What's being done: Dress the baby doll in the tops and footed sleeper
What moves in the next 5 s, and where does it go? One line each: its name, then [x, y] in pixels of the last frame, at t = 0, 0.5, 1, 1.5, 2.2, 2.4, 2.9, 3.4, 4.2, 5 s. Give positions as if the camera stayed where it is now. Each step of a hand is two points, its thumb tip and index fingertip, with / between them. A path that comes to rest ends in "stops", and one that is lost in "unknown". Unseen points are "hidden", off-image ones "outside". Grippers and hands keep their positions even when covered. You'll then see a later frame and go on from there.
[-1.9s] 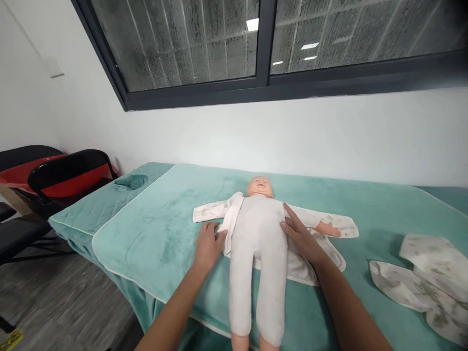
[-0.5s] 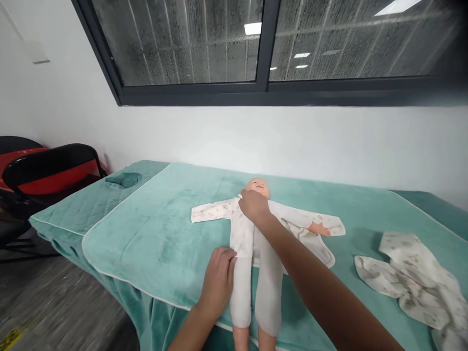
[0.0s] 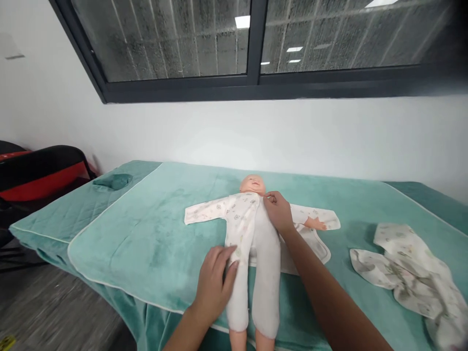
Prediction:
baby doll: [257, 242] [257, 242] [252, 234] [241, 232] [247, 233] [249, 238] [249, 238] [249, 238] [249, 238] [252, 215]
white printed baby top: [247, 220] [275, 208] [286, 231] [278, 233] [285, 217] [282, 217] [261, 217] [256, 221] [249, 225] [249, 200]
left hand: [235, 264]/[239, 252] [278, 222]/[279, 223] [295, 213]/[297, 209] [280, 203]/[284, 202] [283, 199]/[285, 189] [281, 197]/[292, 188] [257, 191]/[267, 193] [239, 208]/[244, 205] [214, 227]/[215, 226] [240, 197]/[239, 189]
right hand: [267, 199]/[265, 199] [311, 205]/[308, 213] [321, 199]/[312, 206] [302, 215]/[299, 214] [305, 215]/[297, 195] [301, 221]/[293, 196] [314, 248]/[283, 219] [276, 260]/[272, 237] [278, 237]/[278, 240] [271, 197]/[276, 192]

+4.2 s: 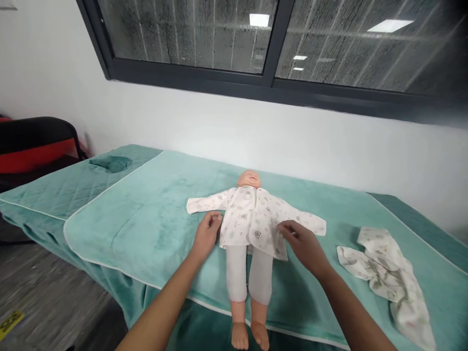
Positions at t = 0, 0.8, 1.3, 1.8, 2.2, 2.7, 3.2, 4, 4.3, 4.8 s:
baby doll: [250, 237] [254, 209] stops
white printed baby top: [253, 216] [256, 195] [260, 192] stops
white printed baby pants: [386, 273] [386, 273] [386, 273] [377, 276] [318, 280] [302, 277] [266, 314] hidden outside outside
left hand: [220, 216]/[220, 215] [247, 190]/[244, 184] [238, 206]/[236, 199] [248, 275]/[246, 248] [255, 281]/[258, 253] [261, 274]/[262, 247] [248, 261]/[248, 255] unknown
right hand: [280, 229]/[279, 231] [274, 194]/[277, 190] [324, 243]/[323, 227] [372, 247]/[375, 243] [323, 261]/[312, 252] [304, 261]/[290, 247] [263, 316]/[258, 296] unknown

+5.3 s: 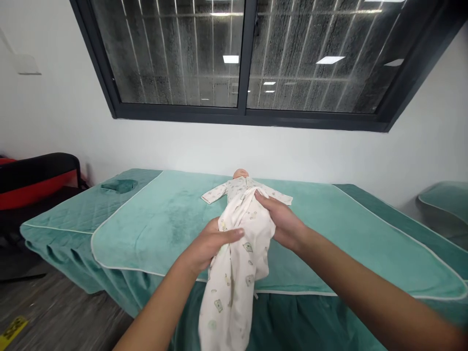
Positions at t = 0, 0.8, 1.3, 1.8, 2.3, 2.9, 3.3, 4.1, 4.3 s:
baby doll: [241, 181] [241, 181] [241, 181] [254, 193] stops
white printed baby pants: [238, 258] [238, 276] [251, 248] [255, 236] [255, 227] [252, 221] [252, 218] [255, 210] [255, 211]
left hand: [245, 231]/[248, 219] [238, 251]/[236, 245] [257, 229]/[257, 228] [257, 222]/[258, 219] [252, 208]/[255, 205] [248, 205]/[247, 203] [244, 201]/[244, 204] [248, 191]/[244, 199] [247, 191]/[244, 200]
right hand: [255, 191]/[241, 196] [247, 269]/[238, 270] [263, 237]/[263, 235] [267, 223]/[262, 219] [270, 210]/[267, 211] [264, 206]/[261, 200] [246, 203]/[245, 204] [250, 196]/[249, 198] [253, 197]/[246, 194]

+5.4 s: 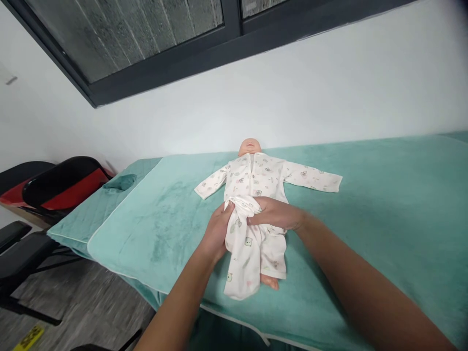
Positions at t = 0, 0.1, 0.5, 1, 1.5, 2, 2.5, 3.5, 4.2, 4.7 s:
white printed baby pants: [251, 244] [252, 247] [257, 276] [250, 279] [251, 279] [254, 276] [250, 267] [244, 246] [245, 245] [250, 237]
left hand: [237, 201]/[242, 204] [235, 208]/[239, 209] [231, 271]/[231, 262] [219, 278]/[217, 272] [224, 281]/[225, 277] [227, 269]/[231, 262] [216, 237]/[221, 241] [223, 201]/[220, 207] [222, 212]/[222, 223] [212, 202]/[217, 205]
right hand: [245, 223]/[232, 214] [244, 224]/[235, 218] [249, 242]/[241, 237] [249, 248]/[247, 244] [249, 247]/[247, 245] [245, 246]/[247, 244] [245, 251]/[240, 242] [241, 226]/[234, 221] [244, 222]/[235, 219] [253, 194]/[258, 196]

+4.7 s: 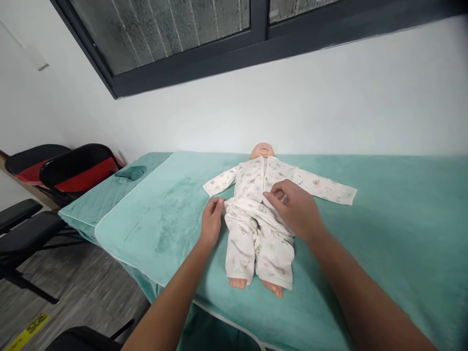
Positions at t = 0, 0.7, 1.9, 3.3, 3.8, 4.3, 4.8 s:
white printed baby top: [263, 179] [264, 177] [294, 176] stops
white printed baby pants: [257, 239] [260, 245] [257, 244] [259, 236] [260, 236] [260, 228] [260, 230]
left hand: [222, 200]/[226, 203] [249, 194]/[248, 196] [230, 211]/[231, 213] [235, 199]/[236, 203] [234, 198]/[238, 193] [237, 179]/[238, 178] [240, 197]/[246, 185]
right hand: [266, 196]/[271, 198] [271, 194]/[277, 200] [272, 215]/[281, 219] [277, 202]/[284, 206] [276, 201]/[277, 183] [285, 182]/[281, 181] [285, 188]/[283, 185]

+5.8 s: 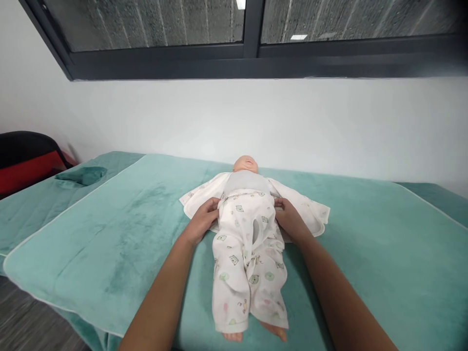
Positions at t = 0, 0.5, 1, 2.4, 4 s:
white printed baby pants: [248, 255] [246, 253] [248, 253] [241, 252] [243, 247]
left hand: [227, 212]/[226, 209] [228, 204]/[222, 203] [224, 202]/[225, 197] [226, 181]/[224, 181] [220, 209]/[222, 204]
right hand: [271, 211]/[267, 202] [264, 209]/[257, 200] [269, 207]/[262, 202] [251, 193]/[259, 196] [267, 203]/[264, 203]

